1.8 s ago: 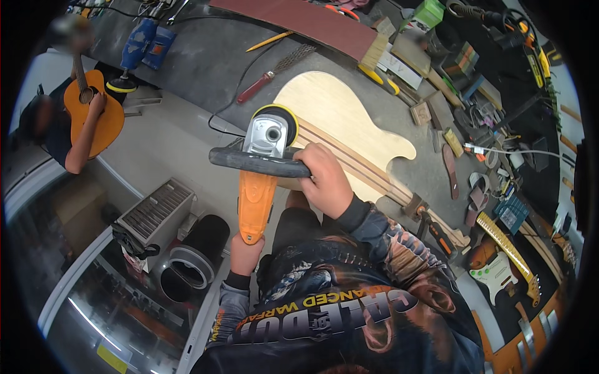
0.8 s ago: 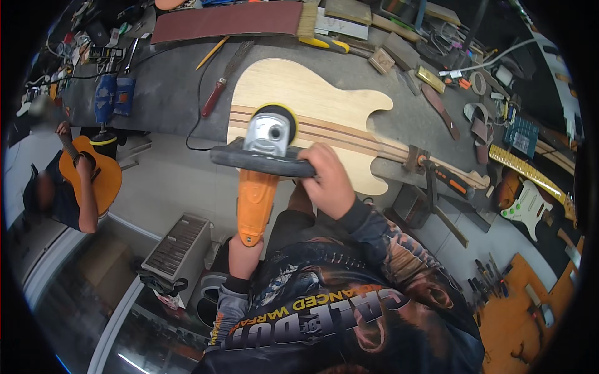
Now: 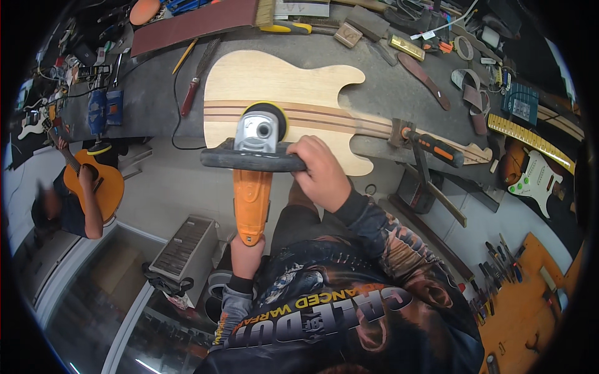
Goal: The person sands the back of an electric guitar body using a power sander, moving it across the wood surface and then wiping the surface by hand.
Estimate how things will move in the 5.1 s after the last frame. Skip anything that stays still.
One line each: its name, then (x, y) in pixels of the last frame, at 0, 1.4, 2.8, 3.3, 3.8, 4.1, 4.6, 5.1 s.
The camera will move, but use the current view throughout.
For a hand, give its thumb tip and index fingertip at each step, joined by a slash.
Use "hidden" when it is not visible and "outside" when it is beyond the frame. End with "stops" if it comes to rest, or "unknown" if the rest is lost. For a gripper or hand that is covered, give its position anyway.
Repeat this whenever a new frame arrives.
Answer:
orange power sander: (254, 172) (293, 174) (317, 176) (315, 175) (261, 170) (278, 171) (287, 183) (281, 172)
left hand: (262, 235)/(259, 233) (290, 235)/(283, 231) (298, 237)/(291, 230) (296, 236)/(290, 229) (274, 232)/(271, 235) (280, 232)/(277, 234) (281, 238)/(275, 234) (270, 234)/(266, 230)
right hand: (300, 166)/(294, 150) (343, 172)/(341, 157) (366, 181)/(367, 168) (366, 180)/(368, 165) (306, 163)/(300, 146) (326, 168)/(322, 152) (335, 184)/(332, 171) (330, 180)/(330, 163)

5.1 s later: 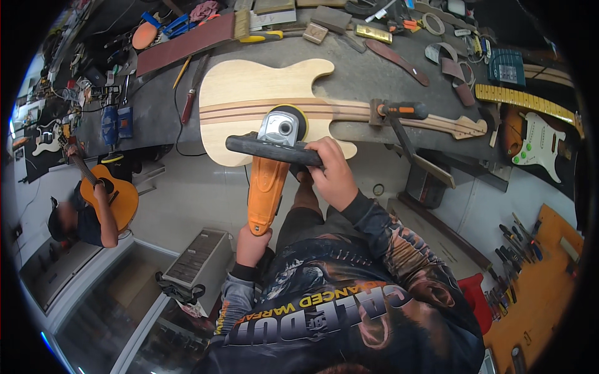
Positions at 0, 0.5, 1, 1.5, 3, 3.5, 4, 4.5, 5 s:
orange power sander: (271, 165) (306, 189) (307, 187) (294, 183) (290, 179) (216, 183) (282, 181) (254, 182) (228, 186)
left hand: (269, 229)/(265, 227) (288, 243)/(283, 235) (289, 243)/(284, 235) (279, 239)/(275, 232) (276, 238)/(272, 230) (244, 236)/(244, 239) (273, 237)/(269, 231) (268, 240)/(266, 236) (257, 240)/(256, 243)
right hand: (312, 164)/(308, 146) (352, 199)/(353, 184) (356, 199)/(356, 184) (342, 192)/(341, 175) (337, 187)/(336, 169) (239, 168)/(227, 154) (329, 187)/(325, 170) (292, 173)/(279, 156) (256, 171)/(243, 157)

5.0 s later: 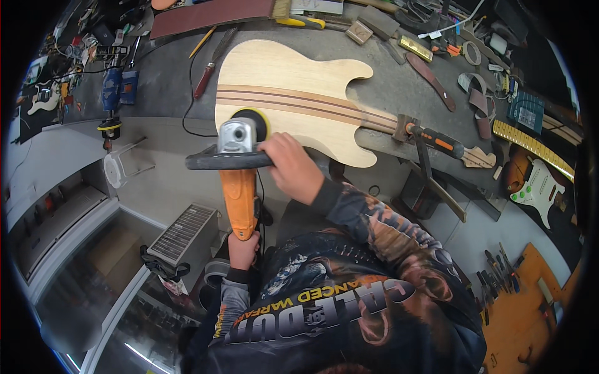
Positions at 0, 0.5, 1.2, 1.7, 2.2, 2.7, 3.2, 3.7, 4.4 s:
orange power sander: (238, 173) (306, 188) (241, 178) (318, 189) (234, 156) (270, 157) (268, 154) (295, 156) (291, 155)
left hand: (256, 229)/(255, 232) (278, 239)/(275, 229) (258, 234)/(256, 236) (280, 235)/(278, 225) (253, 218)/(252, 223) (268, 220)/(264, 221) (272, 219)/(268, 222) (283, 220)/(278, 218) (282, 221)/(277, 218)
right hand: (274, 164)/(264, 148) (351, 206)/(352, 191) (275, 171)/(268, 156) (361, 211)/(366, 199) (266, 146)/(260, 129) (316, 157)/(314, 140) (314, 151)/(313, 131) (346, 161)/(347, 143) (345, 161)/(346, 143)

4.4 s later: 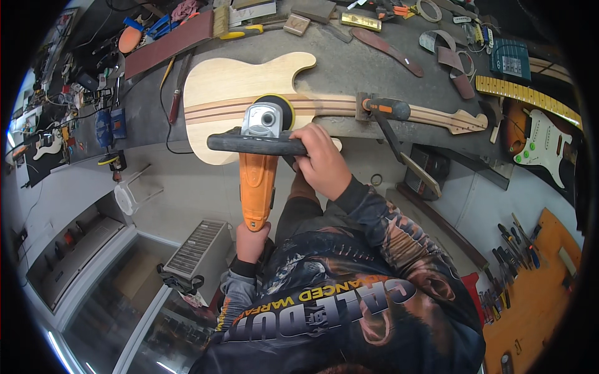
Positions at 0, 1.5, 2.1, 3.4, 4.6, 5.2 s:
orange power sander: (258, 159) (279, 174) (199, 173) (236, 133) (252, 151) (142, 265)
left hand: (268, 223)/(264, 221) (275, 231)/(271, 224) (243, 223)/(243, 228) (253, 199)/(251, 202) (260, 212)/(257, 206) (167, 272)/(180, 238)
right hand: (303, 153)/(297, 136) (329, 177)/(327, 161) (230, 152)/(218, 139) (286, 123)/(278, 104) (300, 150)/(299, 133) (157, 286)/(147, 273)

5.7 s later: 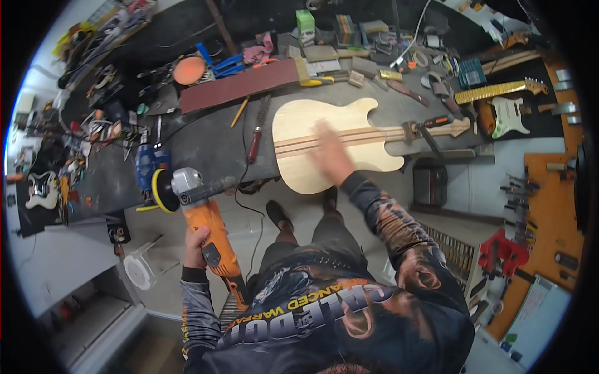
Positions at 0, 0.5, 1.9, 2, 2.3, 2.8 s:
orange power sander: (202, 221) (195, 166) (179, 173) (179, 173) (182, 171) (218, 166)
left hand: (205, 226)/(214, 215) (204, 173)/(184, 159) (189, 171)/(163, 167) (189, 171)/(163, 167) (191, 171)/(163, 167) (320, 148)/(311, 124)
right hand: (308, 150)/(315, 122) (317, 156)/(331, 132) (305, 137)/(309, 112) (304, 143)/(305, 117) (347, 151)/(354, 128) (373, 249)/(377, 240)

